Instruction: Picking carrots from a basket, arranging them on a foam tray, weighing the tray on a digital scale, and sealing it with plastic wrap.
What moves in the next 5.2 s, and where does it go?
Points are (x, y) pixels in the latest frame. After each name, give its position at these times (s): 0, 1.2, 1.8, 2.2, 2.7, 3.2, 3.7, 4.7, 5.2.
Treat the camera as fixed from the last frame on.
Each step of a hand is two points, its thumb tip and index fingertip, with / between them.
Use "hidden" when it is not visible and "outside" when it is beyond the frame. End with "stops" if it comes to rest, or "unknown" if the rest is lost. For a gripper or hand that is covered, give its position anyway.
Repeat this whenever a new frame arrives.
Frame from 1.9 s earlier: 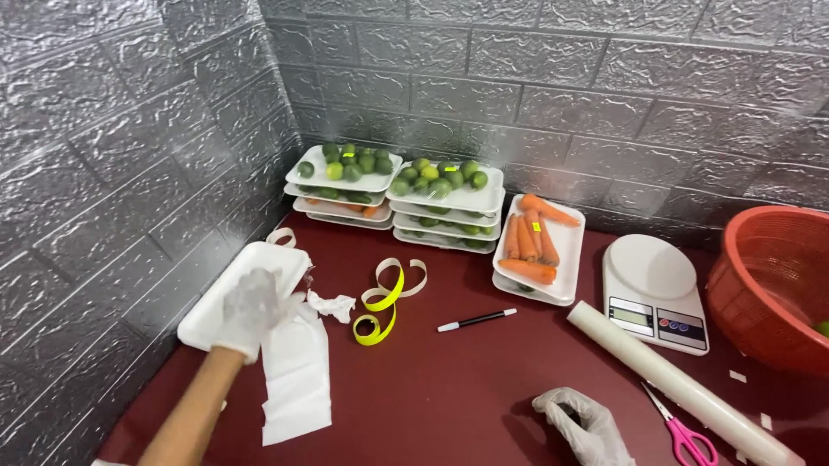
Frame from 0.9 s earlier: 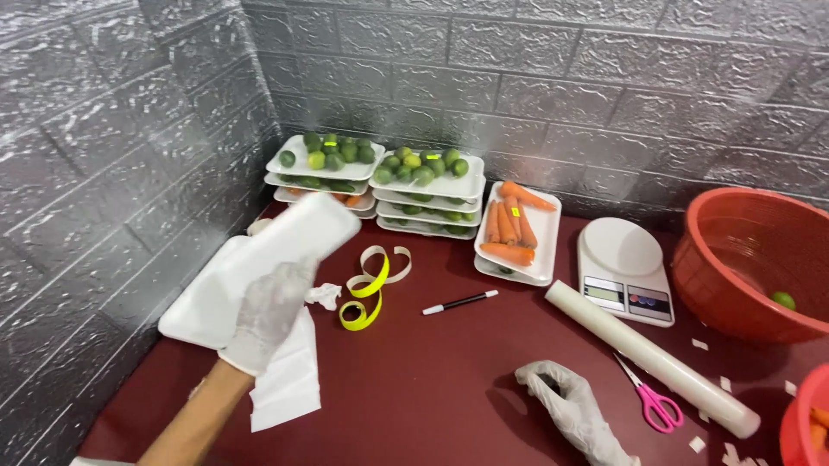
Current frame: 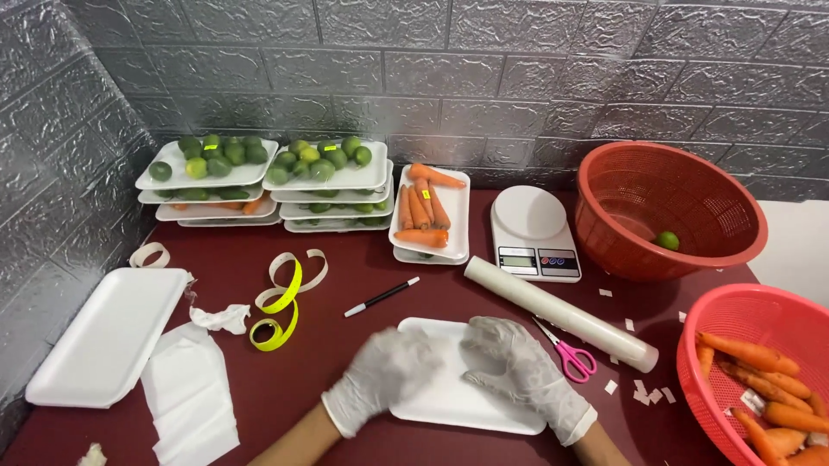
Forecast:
roll of plastic wrap: (560, 312) (560, 312) (560, 312) (560, 312) (560, 312) (556, 313) (529, 307) (385, 297) (385, 293)
left hand: (435, 357)/(427, 359) (415, 360)/(422, 332) (412, 357)/(420, 328) (418, 362)/(418, 346) (419, 365)/(423, 335) (417, 367)/(426, 330) (422, 366)/(433, 334) (348, 317)/(342, 282) (356, 316)/(344, 268)
right hand: (464, 380)/(465, 335) (461, 386)/(459, 340) (461, 368)/(460, 340) (463, 363)/(459, 351) (477, 369)/(459, 351) (546, 306)/(566, 280) (516, 313)/(525, 282) (610, 354)/(612, 333) (737, 436)/(748, 438)

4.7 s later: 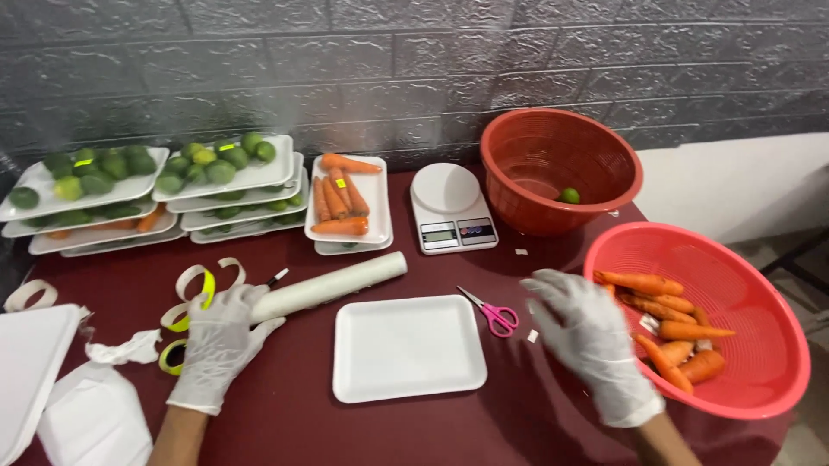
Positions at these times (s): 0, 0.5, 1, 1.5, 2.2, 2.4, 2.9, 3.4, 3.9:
white foam tray: (408, 347) (408, 347) (408, 347) (408, 347) (408, 347) (408, 347) (408, 347) (393, 332) (387, 294)
roll of plastic wrap: (311, 293) (307, 288) (311, 283) (303, 285) (301, 282) (300, 282) (289, 288) stops
pink-handled scissors: (490, 312) (490, 312) (490, 312) (490, 312) (494, 313) (503, 297) (550, 304) stops
white digital scale: (452, 207) (452, 207) (452, 207) (452, 207) (452, 207) (452, 207) (455, 206) (456, 226) (439, 346)
left hand: (279, 321)/(266, 285) (287, 318)/(265, 271) (295, 312)/(289, 275) (306, 326)/(309, 285) (264, 314)/(278, 275) (265, 312)/(274, 277) (312, 334)/(348, 316) (318, 331)/(333, 311) (311, 321)/(322, 302)
right hand: (527, 306)/(526, 286) (639, 355)/(649, 356) (644, 296)/(648, 278) (625, 300)/(649, 297) (481, 300)/(477, 289) (504, 301)/(499, 295) (449, 260)/(447, 213) (447, 274)/(446, 242) (444, 399)/(430, 360)

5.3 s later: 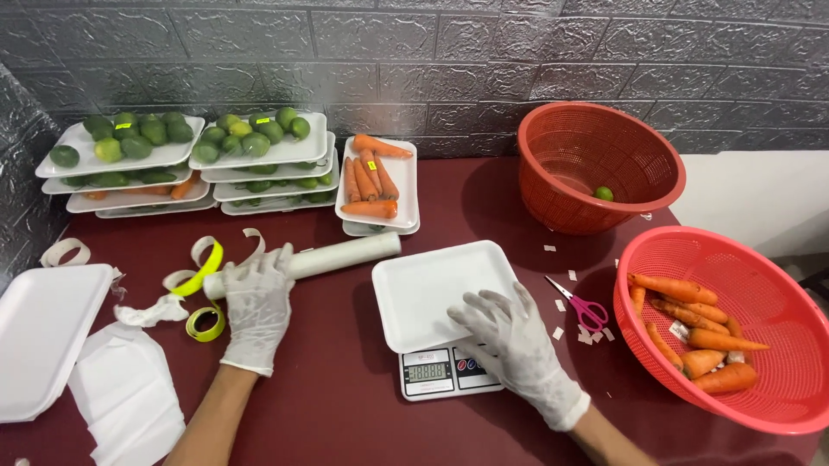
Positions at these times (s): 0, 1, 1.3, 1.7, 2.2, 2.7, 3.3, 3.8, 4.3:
white foam tray: (447, 294) (447, 294) (447, 294) (447, 294) (431, 262) stops
roll of plastic wrap: (304, 265) (275, 266) stops
thick tapered carrot: (702, 362) (702, 362) (702, 362) (702, 362) (702, 362) (702, 362) (702, 362) (702, 362) (709, 339)
left hand: (288, 284)/(288, 245) (347, 313)/(352, 268) (346, 314)/(353, 267) (366, 329)/(379, 284) (360, 320)/(373, 280) (356, 320)/(359, 268) (351, 317)/(349, 265) stops
right hand: (456, 345)/(454, 309) (461, 383)/(448, 355) (448, 375)/(442, 339) (488, 318)/(489, 284) (488, 321)/(492, 272) (482, 336)/(490, 336) (501, 330)/(502, 315) (695, 362)/(683, 352) (701, 347)/(683, 333)

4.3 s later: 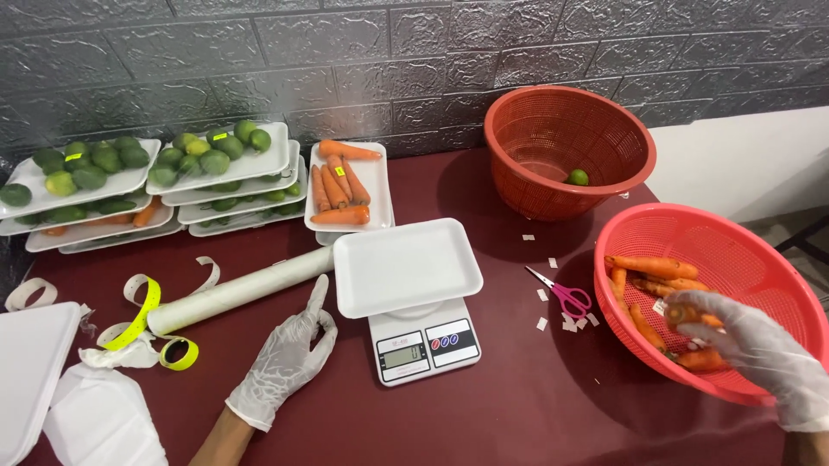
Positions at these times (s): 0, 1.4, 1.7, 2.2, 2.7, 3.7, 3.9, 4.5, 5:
thick tapered carrot: (692, 315) (400, 239) (397, 244) (398, 247) (404, 254) stops
pointed carrot with green top: (701, 317) (701, 317) (701, 317) (701, 317) (701, 317) (701, 318) (698, 288) (437, 262) (407, 265)
left hand: (331, 333)/(323, 278) (330, 331)/(324, 278) (331, 332)/(325, 278) (331, 332)/(324, 277) (329, 333)/(322, 276) (329, 334)/(323, 278) (330, 334)/(324, 278) (329, 331)/(323, 277) (345, 338)/(355, 296)
right hand: (684, 324)/(666, 312) (397, 249)/(381, 229) (393, 255)/(380, 233) (395, 252)/(383, 230) (546, 237)/(530, 204) (698, 329)/(711, 321) (706, 302)/(711, 280) (439, 271)/(441, 253) (401, 253)/(387, 249)

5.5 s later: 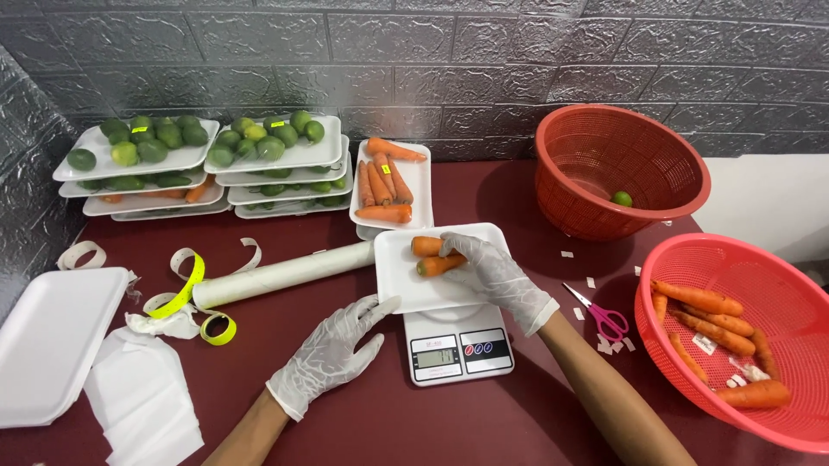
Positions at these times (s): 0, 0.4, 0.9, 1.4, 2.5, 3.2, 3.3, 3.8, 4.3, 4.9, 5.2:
blunt dark orange carrot: (755, 395) (755, 395) (755, 395) (755, 395) (755, 395) (747, 396) (748, 396) (774, 354) (546, 275) (449, 273) (448, 272)
left hand: (378, 338)/(394, 299) (378, 340)/(391, 291) stops
right hand: (438, 243)/(414, 245) (442, 236)/(417, 247) (493, 279)/(489, 254) (753, 316)/(752, 308) (727, 323)/(726, 306) (767, 407)/(748, 383) (781, 412)/(746, 380) (785, 376)/(777, 350) (548, 289)/(544, 267) (467, 271)/(465, 262) (468, 266)/(463, 264)

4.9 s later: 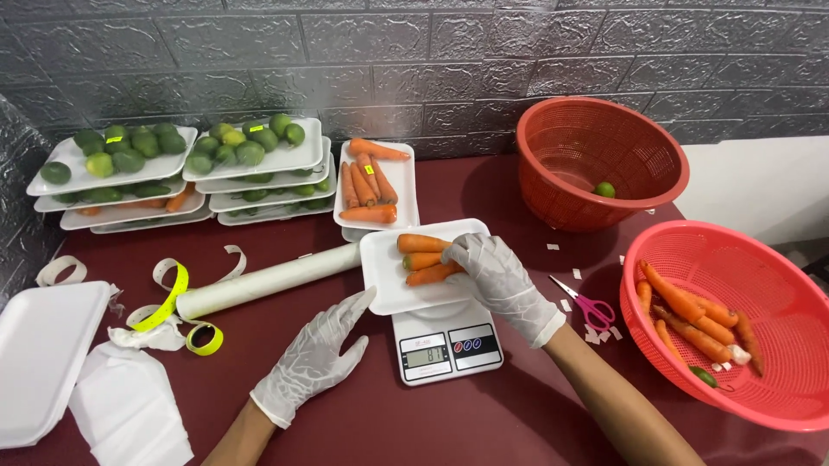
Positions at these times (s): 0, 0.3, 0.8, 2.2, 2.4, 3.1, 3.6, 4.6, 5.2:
slender carrot: (667, 340) (667, 340) hidden (686, 325) (705, 312) (575, 300) (455, 289) (444, 282) (444, 282)
right hand: (455, 269)/(452, 260) (454, 264)/(450, 263) (592, 270)/(583, 237) (689, 352)/(681, 337) (716, 336)/(678, 311) (574, 327)/(571, 303) (466, 291)/(454, 280) (499, 284)/(488, 262) (748, 331)/(751, 312)

